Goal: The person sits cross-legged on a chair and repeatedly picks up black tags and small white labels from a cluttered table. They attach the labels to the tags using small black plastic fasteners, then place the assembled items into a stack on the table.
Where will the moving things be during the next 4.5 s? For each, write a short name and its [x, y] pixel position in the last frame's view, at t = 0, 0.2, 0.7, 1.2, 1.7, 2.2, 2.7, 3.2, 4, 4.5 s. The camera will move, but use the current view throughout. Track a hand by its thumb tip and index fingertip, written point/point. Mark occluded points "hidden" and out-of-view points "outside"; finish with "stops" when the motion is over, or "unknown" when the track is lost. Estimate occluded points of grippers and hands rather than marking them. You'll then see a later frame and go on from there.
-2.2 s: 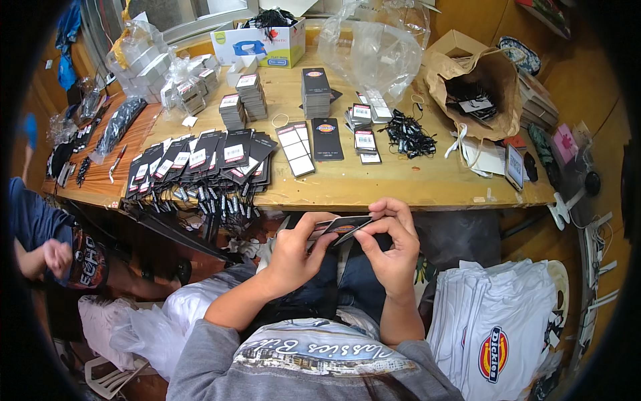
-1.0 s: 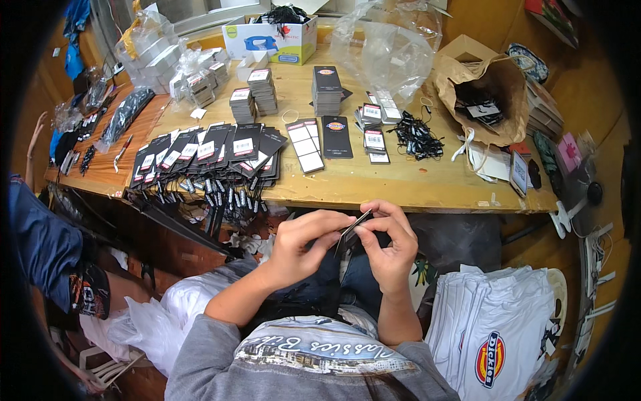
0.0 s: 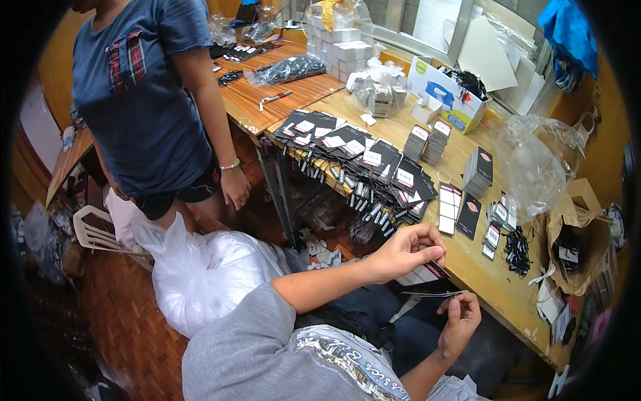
black hang tag set with label and cord: [425, 275] [425, 287] [432, 304] [415, 312] [407, 306] [388, 294] [301, 128] hidden hidden hidden
black Dickies hang tag: [469, 216] [469, 216] [469, 216] [469, 216] [469, 216] [469, 216] [469, 216] [469, 216] [470, 216] [475, 230]
long tag with white panels: [447, 210] [447, 210] [447, 210] [447, 210] [447, 210] [447, 210] [447, 210] [447, 210] [449, 218] [460, 225]
left hand: [442, 253]/[440, 252] [437, 274]/[440, 270] [444, 298]/[448, 293] [441, 304]/[449, 288] [433, 316]/[443, 306] [380, 291]/[388, 289] [290, 134]/[294, 128] [383, 121]/[387, 114] [446, 213]/[455, 178] [469, 205]/[473, 191]
right hand: [452, 300]/[455, 300] [451, 302]/[457, 300] [456, 307]/[457, 299] [454, 303]/[450, 301] [450, 308]/[444, 311] [405, 332]/[411, 325] [376, 329]/[373, 313] [495, 247]/[493, 243] [470, 226]/[486, 203] [493, 216]/[498, 212]

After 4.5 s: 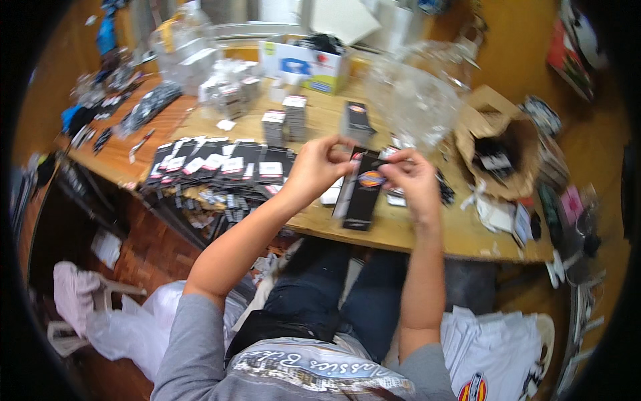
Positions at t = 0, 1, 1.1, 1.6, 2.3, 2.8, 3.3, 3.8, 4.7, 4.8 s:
black Dickies hang tag: [365, 190] [353, 255] [356, 253] [350, 243] [362, 257] [383, 254] [379, 261] [338, 276] [360, 273] [361, 274]
long tag with white panels: [347, 192] [359, 274] [363, 274] [366, 263] [375, 273] [388, 273] [399, 290] [365, 307] [352, 261] [350, 262]
small white barcode label: hidden [393, 197] [393, 197] [392, 207] [370, 248] [392, 247] [391, 251] [348, 268] [367, 270] [368, 271]
black cord fastener: hidden hidden hidden hidden [442, 176] [456, 174] [430, 224] [398, 272] [385, 277] [381, 274]
left hand: [351, 166]/[351, 151] [358, 235]/[361, 233] [358, 232]/[362, 233] [347, 224]/[344, 229] [364, 240]/[360, 241] [385, 235]/[386, 237] [387, 234]/[388, 233] [343, 253]/[347, 253] [362, 263]/[353, 252] [365, 264]/[351, 254]
right hand: [384, 166]/[389, 160] [393, 183]/[407, 176] [396, 179]/[407, 174] [399, 209]/[404, 205] [444, 164]/[442, 165] [467, 151]/[465, 147] [396, 232]/[390, 214] [421, 284]/[423, 280] [386, 278]/[391, 276] [381, 277]/[386, 276]

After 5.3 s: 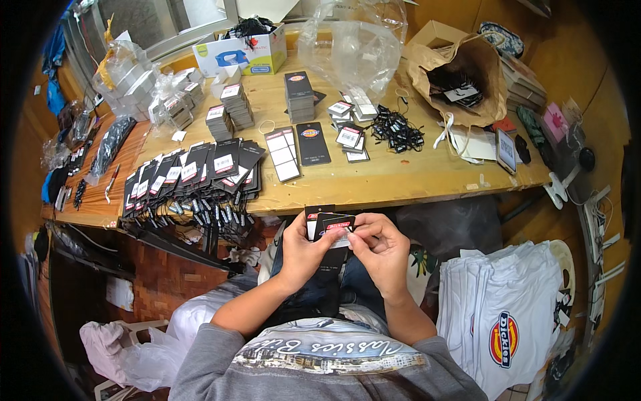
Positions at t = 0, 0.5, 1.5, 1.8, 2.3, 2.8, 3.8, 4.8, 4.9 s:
black Dickies hang tag: [333, 243] [332, 232] [342, 232] [347, 235] [355, 241] [349, 242] [323, 252] [320, 288] [323, 288]
long tag with white panels: [314, 225] [312, 225] [321, 232] [330, 237] [336, 238] [341, 240] [305, 257] hidden hidden
small white barcode label: [339, 233] [352, 226] [364, 235] [358, 239] [361, 237] [351, 243] [319, 244] [315, 281] [321, 278]
black cord fastener: [350, 232] [362, 232] hidden hidden hidden hidden [349, 240] [307, 259] [311, 255]
left hand: [340, 227]/[328, 214] [342, 232]/[338, 210] [340, 242]/[344, 219] [340, 245]/[346, 229] [342, 249]/[353, 234] [336, 242]/[340, 232] [309, 223]/[305, 221] [284, 220]/[277, 201] [280, 218]/[272, 198]
right hand: [350, 239]/[356, 235] [361, 236]/[366, 233] [368, 236]/[375, 233] [362, 241]/[370, 238] [364, 239]/[370, 238] [356, 245]/[363, 241] [352, 258]/[359, 252] [319, 270]/[315, 259] [328, 267]/[325, 255]

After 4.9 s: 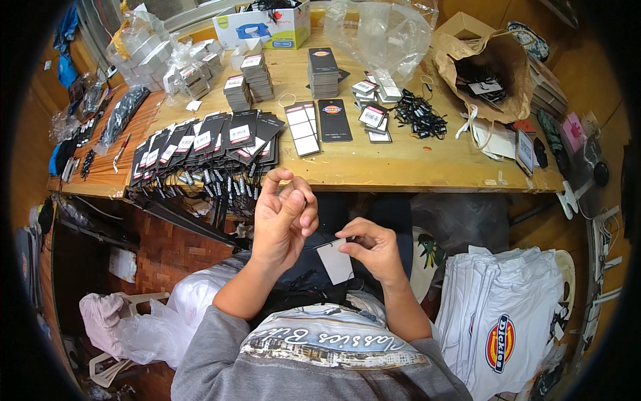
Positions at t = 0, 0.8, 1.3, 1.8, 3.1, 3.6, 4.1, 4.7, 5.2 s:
black Dickies hang tag: [335, 271] [349, 245] [352, 247] [353, 252] [350, 253] [307, 292] [156, 154] hidden hidden
small white barcode label: [335, 261] [344, 247] [342, 248] hidden hidden hidden hidden hidden hidden
black cord fastener: [325, 236] [374, 240] [372, 227] [358, 236] [363, 237] [358, 257] hidden hidden hidden
long tag with white panels: [301, 129] [301, 129] [301, 129] [301, 129] [301, 129] [301, 129] [301, 129] [303, 130] [304, 110]
left hand: [297, 193]/[290, 171] [341, 217]/[343, 209] [352, 222]/[357, 212] [358, 238]/[353, 204] [360, 240]/[357, 232] [329, 282]/[345, 273] [167, 154]/[164, 151] [298, 137]/[283, 104] [299, 99]/[287, 79]
right hand: [340, 249]/[339, 237] [380, 237]/[379, 227] [380, 227]/[381, 218] [364, 240]/[361, 227] [369, 234]/[369, 229] [360, 253]/[362, 244] [248, 254]/[234, 246] [339, 132]/[346, 101] [338, 98]/[346, 81]

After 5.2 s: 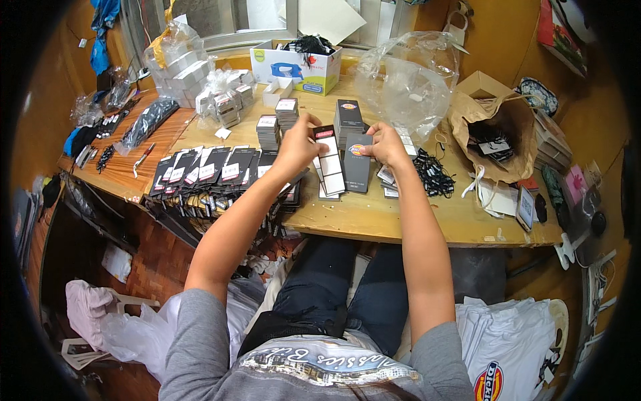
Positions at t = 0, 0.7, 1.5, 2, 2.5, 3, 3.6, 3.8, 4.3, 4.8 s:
black Dickies hang tag: [358, 163] [357, 194] [359, 224] [359, 234] [387, 223] [402, 218] [345, 266] [353, 277] [349, 265] [343, 257]
long tag with white panels: [330, 160] [355, 225] [353, 253] [351, 262] [372, 249] [388, 253] [341, 299] [345, 307] [347, 294] [344, 248]
small white barcode label: hidden [385, 174] [358, 217] [360, 225] [389, 213] [402, 205] [342, 255] [350, 266] [347, 258] [356, 265]
black cord fastener: hidden hidden [418, 165] [440, 148] [443, 146] [426, 200] [401, 262] [396, 260] [412, 266] [368, 267]
left hand: [324, 148]/[316, 127] [351, 175]/[351, 174] [355, 212]/[357, 205] [355, 221]/[357, 211] [387, 208]/[391, 198] [397, 198]/[404, 190] [335, 250]/[343, 240] [345, 263]/[351, 254] [344, 251]/[352, 245] [354, 261]/[340, 247]
right hand: [359, 151]/[368, 135] [385, 173]/[397, 167] [423, 161]/[422, 157] [443, 131]/[441, 133] [451, 121]/[444, 122] [405, 168]/[392, 160] [429, 258]/[430, 256] [460, 260]/[460, 258] [412, 265]/[414, 257] [369, 270]/[374, 268]

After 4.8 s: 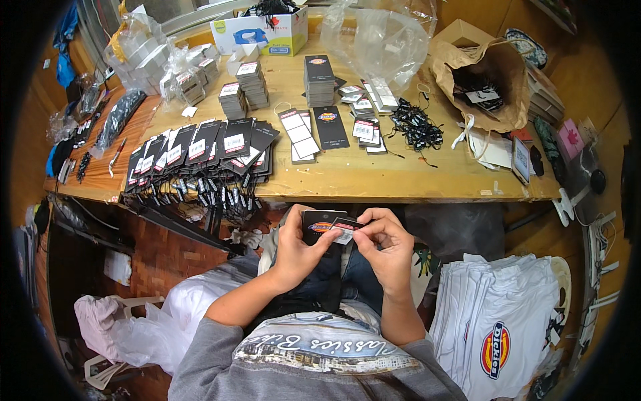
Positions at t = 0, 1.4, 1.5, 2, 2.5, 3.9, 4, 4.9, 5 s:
black Dickies hang tag: [324, 225] [340, 228] [341, 229] [351, 230] [346, 233] [352, 245] [353, 246] [358, 250] [360, 250]
long tag with white panels: [325, 215] [328, 228] [329, 230] [343, 241] [333, 224] [345, 247] [347, 246] [349, 254] [350, 253]
small white barcode label: [342, 232] [349, 232] [349, 232] [350, 234] [350, 236] [358, 242] [361, 243] [366, 232] [369, 231]
left hand: [338, 228]/[321, 214] [330, 237]/[331, 221] [332, 239]/[335, 222] [323, 246]/[339, 227] [322, 233]/[332, 218] [328, 256]/[341, 241] [333, 256]/[341, 242] [337, 271]/[350, 257] [338, 273]/[351, 257]
right hand: [356, 236]/[360, 234] [353, 235]/[364, 232] [353, 234]/[365, 231] [357, 235]/[365, 233] [355, 236]/[365, 233] [343, 251]/[357, 249] [344, 253]/[359, 253] [358, 254]/[370, 252] [360, 253]/[371, 254]

